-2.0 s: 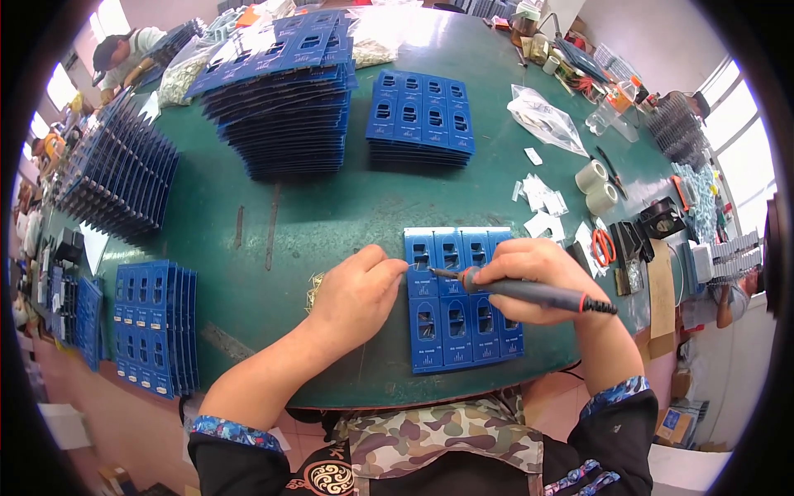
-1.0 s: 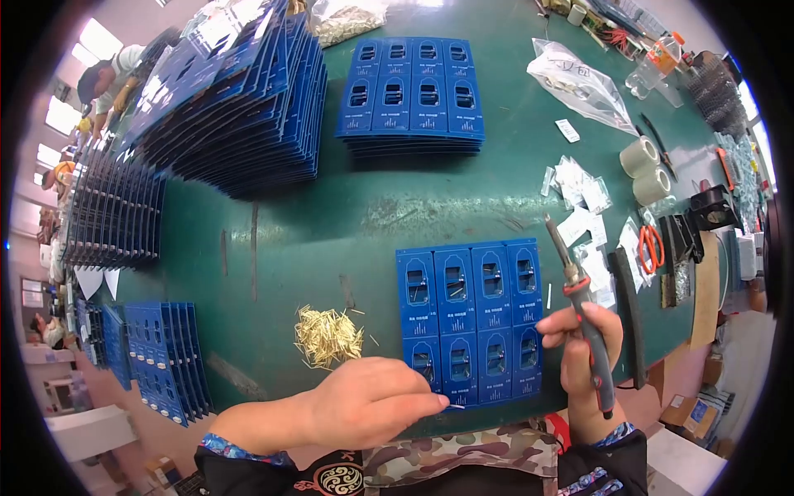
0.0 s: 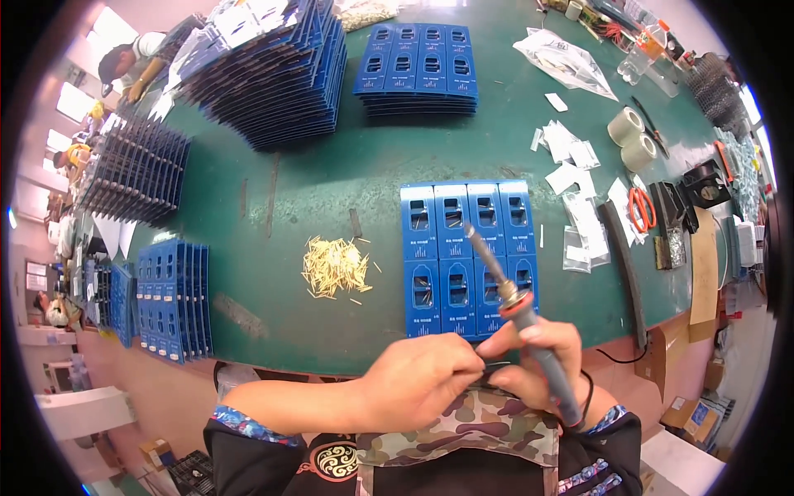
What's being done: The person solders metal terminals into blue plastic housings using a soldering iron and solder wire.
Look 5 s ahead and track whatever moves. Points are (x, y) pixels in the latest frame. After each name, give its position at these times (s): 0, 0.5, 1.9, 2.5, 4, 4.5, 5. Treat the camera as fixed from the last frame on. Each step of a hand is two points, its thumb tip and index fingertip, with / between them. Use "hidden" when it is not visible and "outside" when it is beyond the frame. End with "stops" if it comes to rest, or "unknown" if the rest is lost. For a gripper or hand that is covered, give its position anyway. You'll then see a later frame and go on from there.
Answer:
soldering iron with grey and red handle: (526, 322) (683, 366) (685, 251) stops
thin silver solder wire: (485, 365) (567, 392) hidden hidden hidden hidden hidden
blue eight-section panel: (470, 259) (470, 259) (470, 259) (471, 255) (470, 230) (472, 240) (476, 230)
left hand: (474, 380)/(478, 367) (434, 408)/(439, 399) (387, 341)/(382, 319) (408, 306)/(395, 297) (414, 191)/(410, 207) (426, 278)/(416, 265) (430, 268)/(418, 252)
right hand: (485, 379)/(522, 332) (670, 363)/(691, 347) (677, 273)/(670, 262) (522, 294)/(529, 284) (509, 159)/(523, 194) (523, 271)/(532, 267) (530, 263)/(540, 254)

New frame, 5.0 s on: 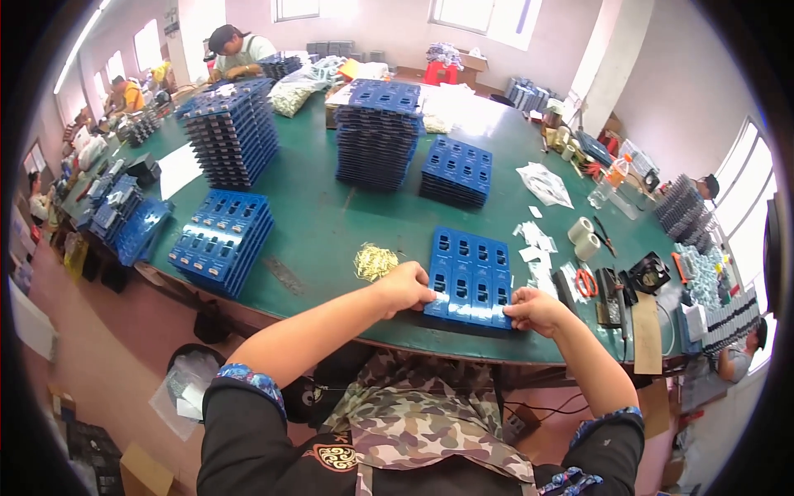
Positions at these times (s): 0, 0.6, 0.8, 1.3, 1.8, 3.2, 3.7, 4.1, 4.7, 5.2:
blue eight-section panel: (470, 277) (473, 271) (478, 266) (256, 205) (227, 220) (218, 232) stops
left hand: (435, 295)/(427, 286) (437, 287)/(432, 281) (439, 272)/(435, 261) (194, 215)/(198, 207) (152, 214)/(183, 225) (248, 361)/(252, 355) (376, 400)/(379, 396) (374, 328)/(376, 315) (358, 258)/(358, 254) (353, 255)/(353, 251)
right hand: (503, 309)/(510, 306) (505, 296)/(511, 291) (519, 286)/(521, 282) (284, 215)/(290, 222) (248, 223)/(255, 225) (402, 357)/(399, 353) (458, 408)/(458, 404) (501, 423)/(504, 408) (404, 278)/(388, 273) (402, 278)/(400, 276)

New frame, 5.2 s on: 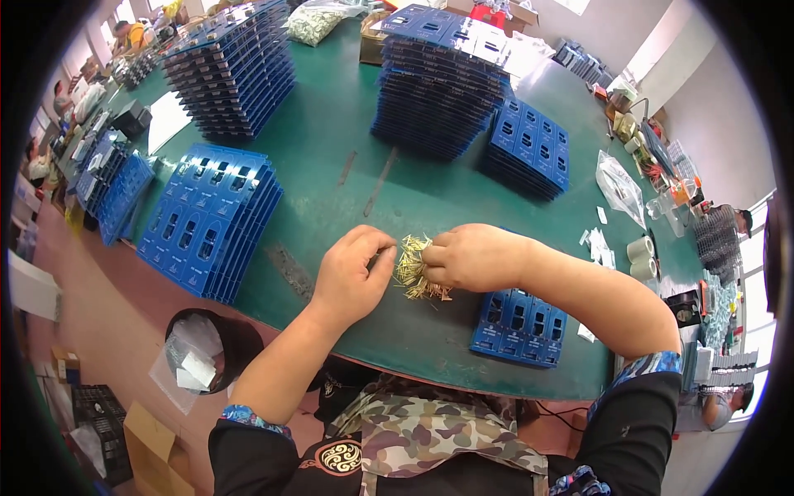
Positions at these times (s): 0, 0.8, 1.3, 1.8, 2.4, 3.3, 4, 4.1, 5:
handful of small brass pins: (419, 262) (415, 258) (410, 256) (410, 250) (433, 264) (458, 269) (477, 286) (479, 289) hidden
left hand: (390, 250)/(390, 245) (387, 249)/(388, 244) (380, 252)/(389, 251) (388, 215)/(434, 222) (415, 234)/(448, 241) (461, 236)/(468, 246) (482, 253)/(486, 264) (483, 254)/(486, 265) unknown
right hand: (448, 283)/(445, 277) (441, 277)/(433, 268) (434, 266)/(427, 261) (419, 252)/(414, 244) (451, 263)/(438, 244) (483, 243)/(480, 235) (495, 258)/(495, 259) (500, 256)/(500, 258) (511, 265)/(513, 264)

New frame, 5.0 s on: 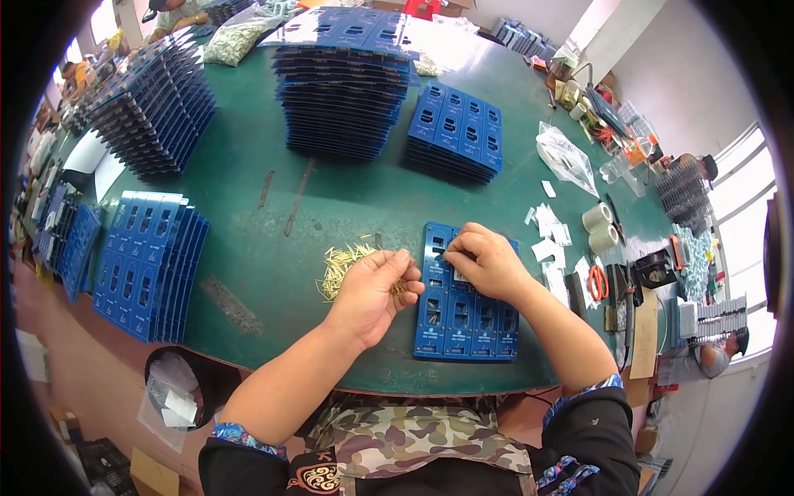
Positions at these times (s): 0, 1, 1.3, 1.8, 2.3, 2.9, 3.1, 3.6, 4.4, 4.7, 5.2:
right hand: (450, 258)/(453, 256) (453, 268)/(448, 258) (451, 272)/(446, 256) (431, 276)/(418, 256) (452, 252)/(451, 251) (445, 262)/(446, 259) (446, 263)/(444, 257) (451, 271)/(447, 263) (425, 274)/(423, 263) (450, 233)/(452, 233) (447, 246)/(451, 243)

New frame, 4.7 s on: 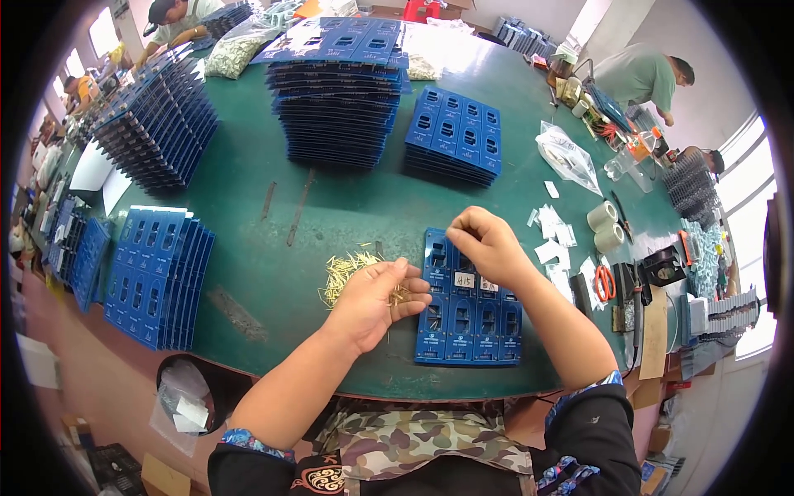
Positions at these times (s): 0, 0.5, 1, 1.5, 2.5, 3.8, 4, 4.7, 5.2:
left hand: (400, 261)/(416, 272) (405, 267)/(417, 271) (408, 270)/(417, 268) (406, 267)/(415, 270) (415, 279)/(425, 283) (406, 271)/(412, 266) (404, 267)/(410, 268) stops
right hand: (450, 238)/(453, 238) (449, 251)/(453, 248) (449, 249)/(455, 246) (449, 249)/(453, 247) (438, 266)/(430, 256) (448, 255)/(452, 252) (449, 257)/(451, 251) (435, 269)/(430, 259) (431, 268)/(432, 262)

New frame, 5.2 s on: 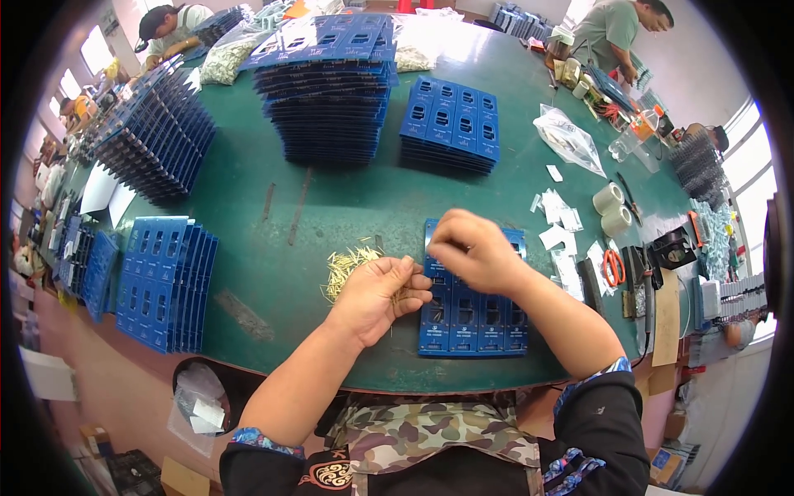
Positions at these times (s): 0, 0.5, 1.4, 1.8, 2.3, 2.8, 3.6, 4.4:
right hand: (431, 259)/(433, 253) (424, 273)/(422, 265) (456, 239)/(459, 237) (456, 238)/(459, 236) (451, 241)/(452, 238) (455, 254)/(452, 246) (432, 260)/(434, 256) (480, 255)/(485, 253)

